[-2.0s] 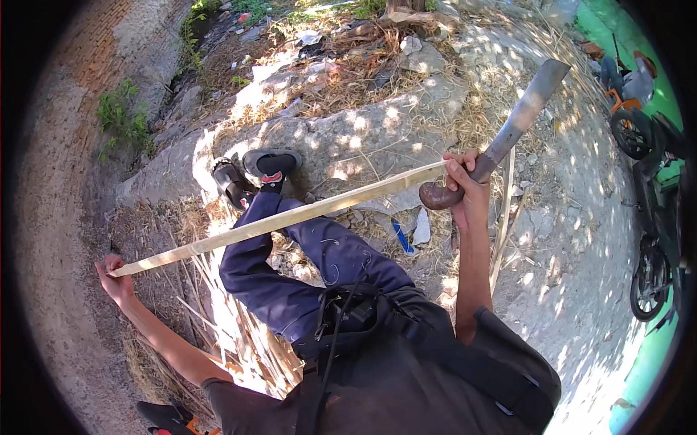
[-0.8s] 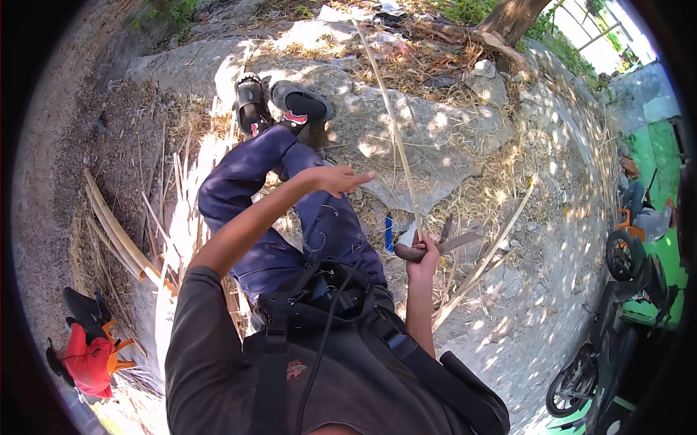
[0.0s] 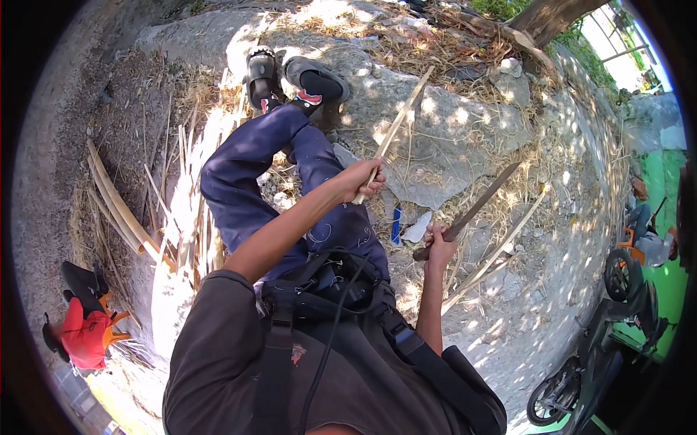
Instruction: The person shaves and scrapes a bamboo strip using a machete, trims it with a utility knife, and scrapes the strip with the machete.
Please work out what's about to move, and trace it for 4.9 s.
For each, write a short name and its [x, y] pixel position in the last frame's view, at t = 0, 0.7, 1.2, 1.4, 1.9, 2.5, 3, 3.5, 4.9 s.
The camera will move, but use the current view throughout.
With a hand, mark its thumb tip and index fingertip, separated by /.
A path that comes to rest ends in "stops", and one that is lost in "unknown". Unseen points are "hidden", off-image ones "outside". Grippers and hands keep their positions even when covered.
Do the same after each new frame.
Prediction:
long flat bamboo strip: [394, 128] [375, 132] [385, 123] [384, 126] [391, 130] [390, 129] [394, 124] [466, 24] [423, 77]
machete with a wooden handle: [477, 207] [352, 148] [331, 155] [340, 146] [345, 141] [351, 130] [366, 113] [465, 77] [421, 106]
left hand: [383, 157]/[379, 171] [366, 182]/[349, 188] [364, 199]/[349, 187] [361, 202]/[349, 191] [359, 205]/[345, 195] [353, 191]/[342, 195] [341, 175]/[336, 161] outside outside
right hand: [437, 224]/[439, 231] [381, 193]/[393, 194] [369, 195]/[380, 190] [372, 189]/[383, 188] [376, 182]/[386, 182] [376, 176]/[385, 179] [382, 163]/[386, 174] [436, 148]/[423, 157] [430, 133]/[398, 162]

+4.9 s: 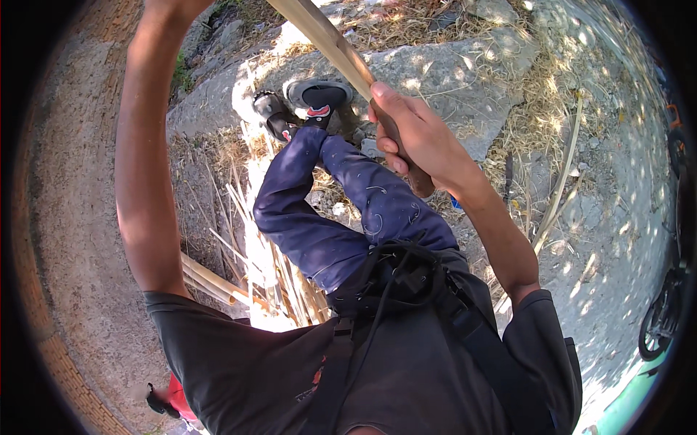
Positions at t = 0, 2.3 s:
long flat bamboo strip: [332, 49] [339, 25]
machete with a wooden handle: [362, 71] [364, 31]
right hand: [381, 87]/[376, 127] [376, 30]/[370, 74]

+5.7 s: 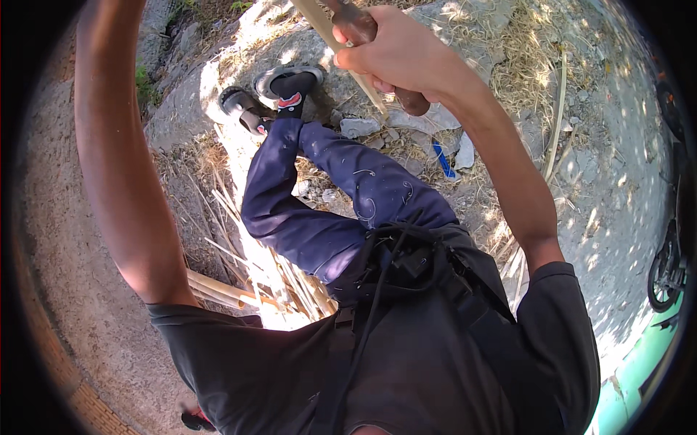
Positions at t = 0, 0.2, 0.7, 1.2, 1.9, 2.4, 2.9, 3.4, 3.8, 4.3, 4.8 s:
long flat bamboo strip: hidden hidden hidden hidden outside outside outside [293, 6] [281, 67] [302, 98] [313, 109]
machete with a wooden handle: [346, 15] [356, 48] [360, 35] [351, 60] [331, 28] [363, 78] [355, 72] [352, 65] [303, 82] [295, 111] [285, 109]
right hand: [336, 60]/[352, 56] [370, 94]/[377, 91] [367, 86]/[375, 81] [362, 102]/[366, 99] [342, 75]/[348, 70] [371, 110]/[375, 107] [359, 103]/[363, 100] [370, 134]/[371, 131] [367, 147]/[366, 133] [376, 167]/[373, 151] [374, 168]/[370, 152]

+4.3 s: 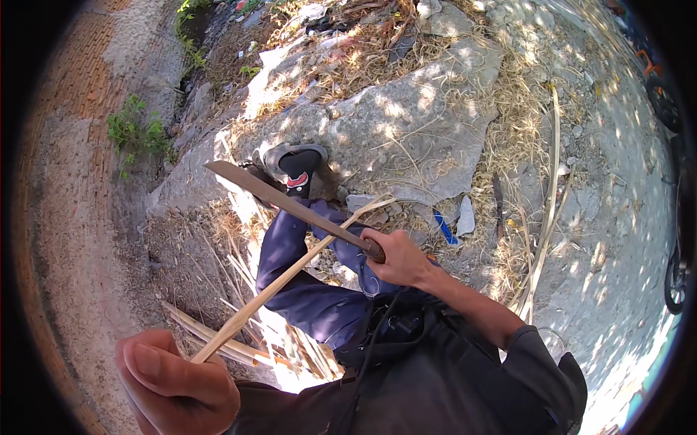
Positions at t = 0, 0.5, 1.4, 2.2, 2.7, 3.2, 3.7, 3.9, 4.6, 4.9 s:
long flat bamboo strip: [285, 277] [294, 285] [313, 327] [301, 283] [295, 259] [298, 255] [293, 262] [298, 261] [251, 129] [358, 76]
machete with a wooden handle: [296, 209] [287, 209] [342, 200] [349, 189] [338, 186] [353, 183] [332, 185] [367, 185] [392, 184] [379, 160]
left hand: [118, 348]/[162, 338] [127, 329]/[120, 311] outside/[246, 410] [127, 342]/[158, 327] [103, 270]/[95, 250] [115, 249]/[102, 232] [113, 273]/[96, 248] [118, 256]/[106, 243] [76, 140]/[87, 73] [343, 187]/[322, 166]
right hand: [372, 256]/[369, 242] [369, 258]/[365, 244] [397, 243]/[394, 234] [394, 233]/[392, 224] [388, 234]/[386, 224] [390, 230]/[390, 222] [383, 235]/[383, 227] [392, 226]/[395, 219] [395, 208]/[398, 206] [393, 201]/[396, 200]

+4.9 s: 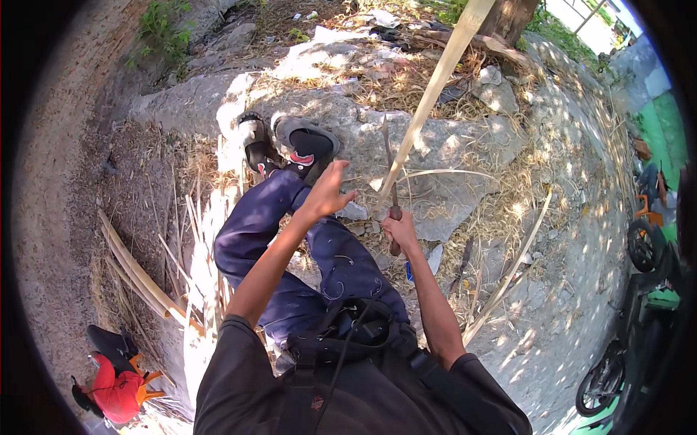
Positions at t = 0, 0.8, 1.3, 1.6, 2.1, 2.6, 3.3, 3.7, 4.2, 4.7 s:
long flat bamboo strip: [427, 103] [339, 278] [357, 286] [357, 279] [355, 272] [362, 243] [325, 153] [338, 90] [337, 83] [400, 93]
machete with a wooden handle: [391, 179] [357, 204] [361, 213] [358, 222] [348, 211] [355, 196] [378, 204] [369, 177] [369, 182] [392, 204]
left hand: [359, 187]/[349, 158] [366, 317]/[331, 292] [383, 346]/[354, 329] [380, 342]/[352, 325] [371, 327]/[345, 320] [351, 274]/[329, 287] [366, 136]/[354, 166] [369, 77]/[352, 111] [361, 68]/[349, 98] [423, 73]/[405, 105]
right hand: [385, 220]/[388, 220] [376, 252]/[382, 252] [375, 257]/[378, 252] [375, 259]/[379, 258] [370, 253]/[373, 252] [370, 240]/[374, 241] [366, 218]/[368, 227] [363, 228]/[371, 234] [367, 228]/[374, 230] [382, 234]/[387, 234]

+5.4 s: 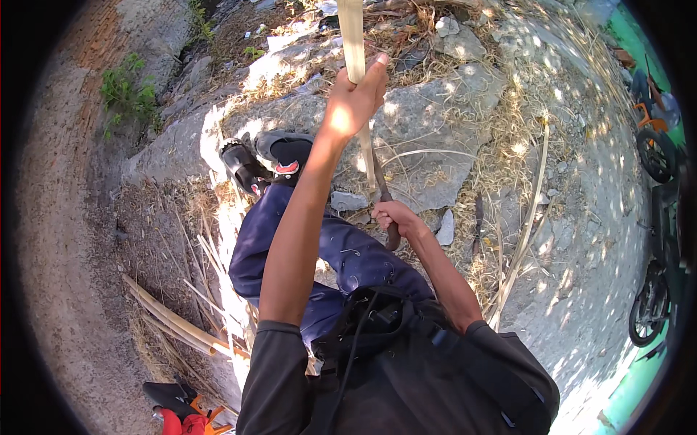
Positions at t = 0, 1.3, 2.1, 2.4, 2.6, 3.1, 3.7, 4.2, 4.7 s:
long flat bamboo strip: [357, 78] [303, 75] [295, 81] [269, 89] [279, 78] [336, 72] [265, 112] [265, 131] [271, 110]
machete with a wooden handle: [381, 183] [373, 173] [371, 188] [369, 188] [375, 195] [384, 188] [360, 177] [354, 178] [367, 190]
left hand: [383, 58]/[374, 89] [333, 72]/[353, 84] [295, 85]/[321, 113] [263, 84]/[291, 117] [272, 76]/[304, 110] [337, 55]/[351, 101] [236, 88]/[271, 118] [208, 106]/[246, 126] [221, 88]/[262, 104]
right hand: [373, 212]/[379, 210] [375, 221]/[388, 228] [381, 189]/[377, 214] [376, 187]/[378, 210] [367, 207]/[376, 213] [382, 219]/[388, 218] [367, 214]/[372, 216] stops

